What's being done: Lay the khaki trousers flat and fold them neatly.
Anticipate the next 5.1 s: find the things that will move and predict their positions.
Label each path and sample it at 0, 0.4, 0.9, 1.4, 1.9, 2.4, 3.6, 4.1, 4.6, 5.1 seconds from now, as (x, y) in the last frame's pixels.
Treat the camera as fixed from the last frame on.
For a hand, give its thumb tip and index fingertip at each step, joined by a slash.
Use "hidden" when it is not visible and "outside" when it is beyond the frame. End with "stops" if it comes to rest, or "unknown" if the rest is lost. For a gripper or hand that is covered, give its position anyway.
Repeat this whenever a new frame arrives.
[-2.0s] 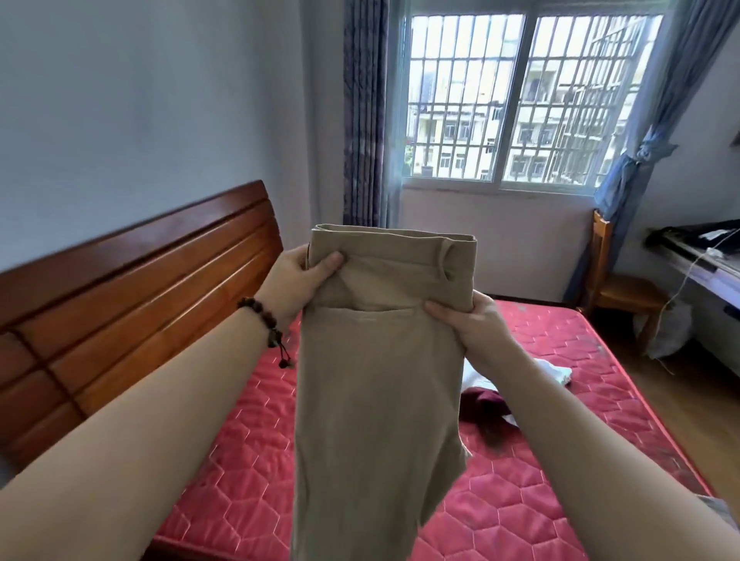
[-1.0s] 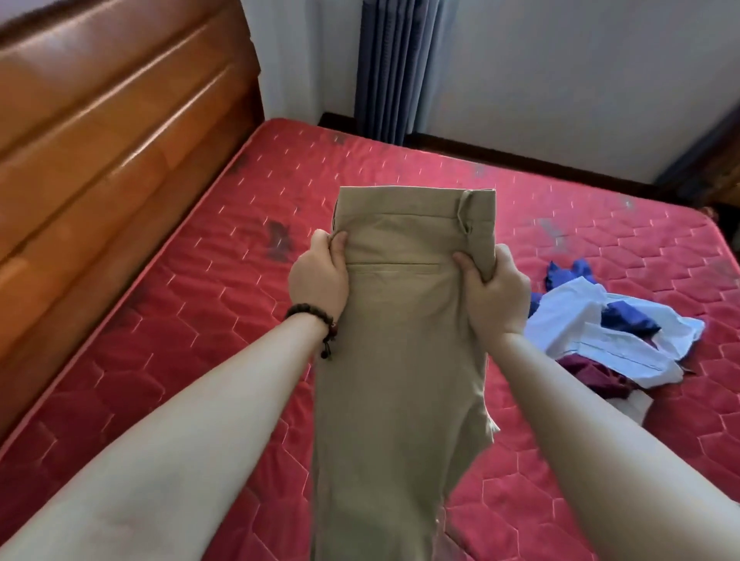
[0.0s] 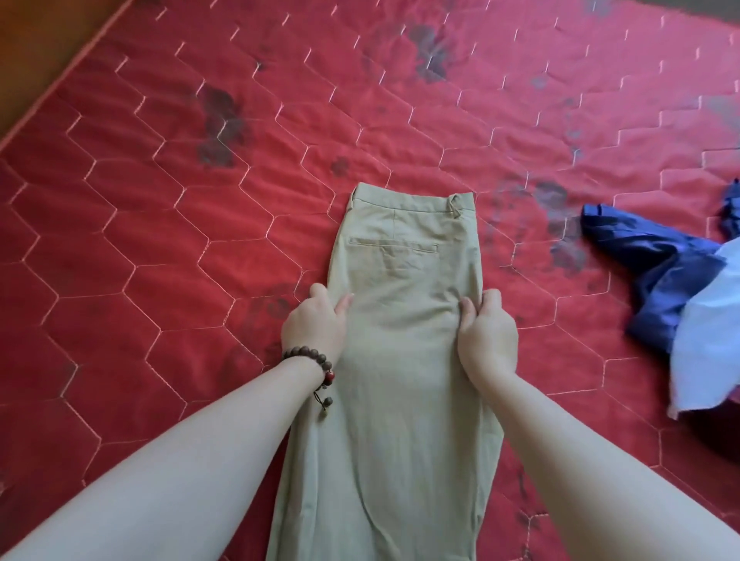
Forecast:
khaki trousers: (399, 393) (394, 432) (382, 476) (372, 546) outside outside (364, 511) (370, 488) (373, 467) (365, 451)
left hand: (348, 289)/(323, 305) (392, 382)/(396, 337) outside/(352, 512) outside outside outside (295, 464)/(293, 456) (289, 437)/(286, 443) (295, 398)/(293, 407) (300, 369)/(294, 377)
right hand: (466, 296)/(477, 310) (405, 380)/(413, 341) outside/(383, 512) outside outside outside (437, 530)/(440, 542) (448, 487)/(449, 517) (480, 449)/(497, 453) (362, 398)/(366, 351)

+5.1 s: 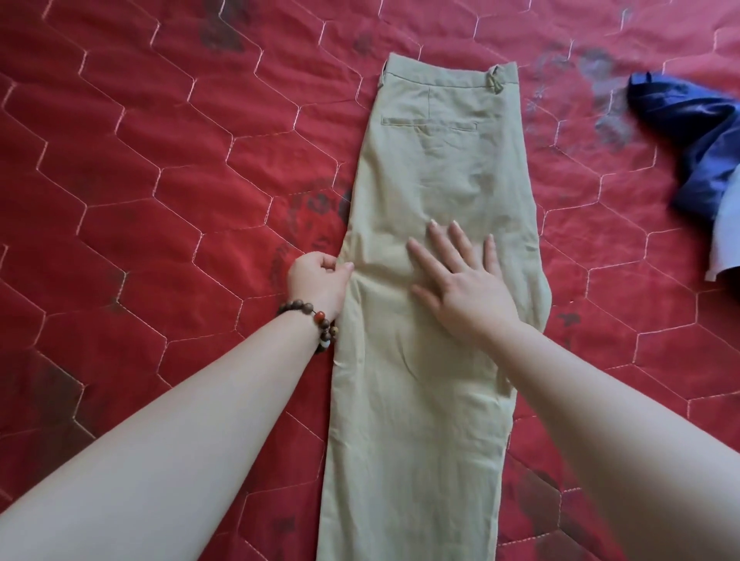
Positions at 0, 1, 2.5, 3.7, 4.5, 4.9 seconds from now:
khaki trousers: (422, 330) (438, 268) (429, 343) (427, 450) (432, 474) (430, 476)
left hand: (350, 261)/(344, 270) (368, 163)/(353, 169) (403, 431)/(401, 373) outside outside outside
right hand: (416, 281)/(415, 237) (408, 192)/(398, 156) (428, 412)/(435, 365) outside outside outside

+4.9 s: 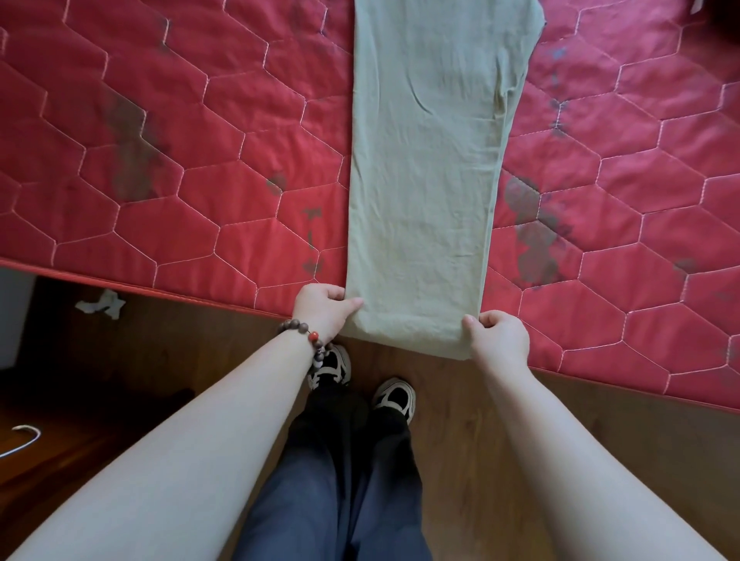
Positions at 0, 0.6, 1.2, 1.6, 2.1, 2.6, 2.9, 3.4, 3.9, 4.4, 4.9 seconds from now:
khaki trousers: (428, 156) (430, 170) (428, 188) (436, 171) (463, 24) (432, 59) (435, 53) (431, 83) (432, 94) (435, 77) (433, 81)
left hand: (359, 296)/(356, 299) (361, 311)/(350, 319) (336, 356)/(339, 324) (346, 366)/(359, 345) (373, 101)/(371, 142) (368, 220)/(367, 231) (376, 172)/(373, 177) (376, 176)/(365, 211) (368, 218)/(363, 242) (378, 160)/(373, 179) (364, 121)/(361, 150)
right hand: (469, 315)/(469, 330) (471, 330)/(478, 343) (477, 345)/(478, 363) (496, 384)/(509, 317) (545, 117)/(543, 118) (465, 222)/(462, 228) (478, 161)/(475, 166) (475, 191)/(476, 209) (475, 234)/(471, 241) (473, 181)/(473, 188) (476, 138)/(475, 148)

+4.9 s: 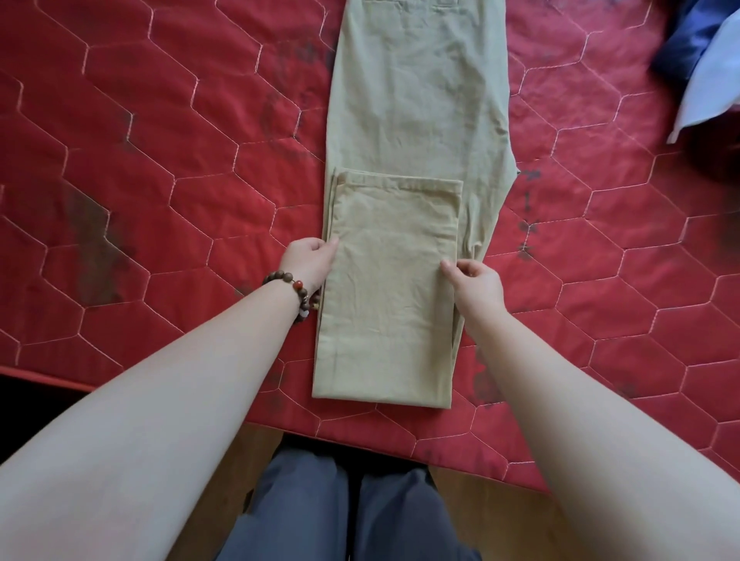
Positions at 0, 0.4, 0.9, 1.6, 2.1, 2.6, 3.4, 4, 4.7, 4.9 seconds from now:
khaki trousers: (405, 202) (408, 196) (405, 213) (405, 217) (406, 190) (409, 191) (408, 185) (402, 228) (409, 186) (406, 188)
left hand: (334, 238)/(331, 265) (334, 239)/(334, 258) (314, 315)/(336, 343) (373, 347)/(377, 324) (385, 288)/(371, 242) (395, 168)/(372, 155) (392, 235)/(395, 198) (378, 336)/(375, 301) (392, 226)/(388, 187) (394, 193)/(397, 149)
right hand: (444, 261)/(443, 266) (449, 269)/(447, 271) (430, 360)/(427, 349) (379, 354)/(386, 319) (409, 293)/(420, 258) (427, 180)/(444, 168) (403, 243)/(405, 208) (386, 332)/(392, 298) (401, 230)/(397, 189) (402, 199)/(404, 157)

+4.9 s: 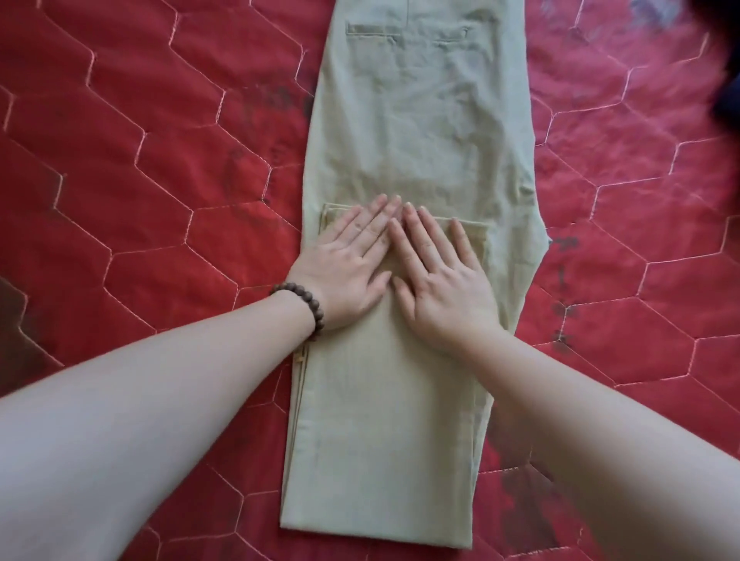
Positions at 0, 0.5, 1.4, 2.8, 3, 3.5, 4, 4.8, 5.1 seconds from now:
khaki trousers: (405, 260) (407, 256) (418, 233) (423, 144) (418, 188) (419, 195) (416, 196) (417, 181) (412, 181)
left hand: (389, 268)/(393, 211) (297, 276)/(336, 247) (293, 208)/(299, 232) (318, 170)/(339, 188) (329, 248)/(338, 258) (334, 222)/(323, 252) (345, 29)/(342, 67) (345, 34)/(334, 51) (350, 52)/(329, 73)
right hand: (400, 274)/(402, 221) (583, 304)/(540, 253) (491, 222)/(486, 242) (495, 158)/(487, 147) (475, 254)/(467, 244) (479, 154)/(477, 159) (502, 44)/(496, 68) (519, 39)/(507, 54) (483, 50)/(515, 17)

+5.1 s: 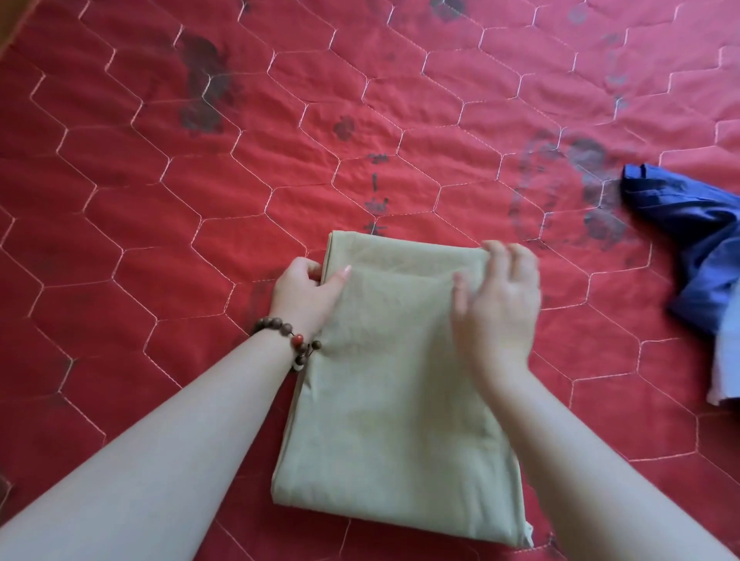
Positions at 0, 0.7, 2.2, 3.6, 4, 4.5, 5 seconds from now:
khaki trousers: (399, 382) (408, 371) (418, 384) (392, 404) (370, 488) (353, 517) outside
left hand: (346, 263)/(328, 274) (301, 381)/(316, 404) (386, 411)/(339, 354) (367, 436)/(343, 373) (325, 538)/(298, 472) (254, 524)/(250, 461) outside/(279, 529)
right hand: (460, 276)/(486, 250) (349, 446)/(361, 396) (331, 335)/(310, 297) (458, 323)/(472, 282) (460, 515)/(515, 474) (440, 518)/(479, 444) outside

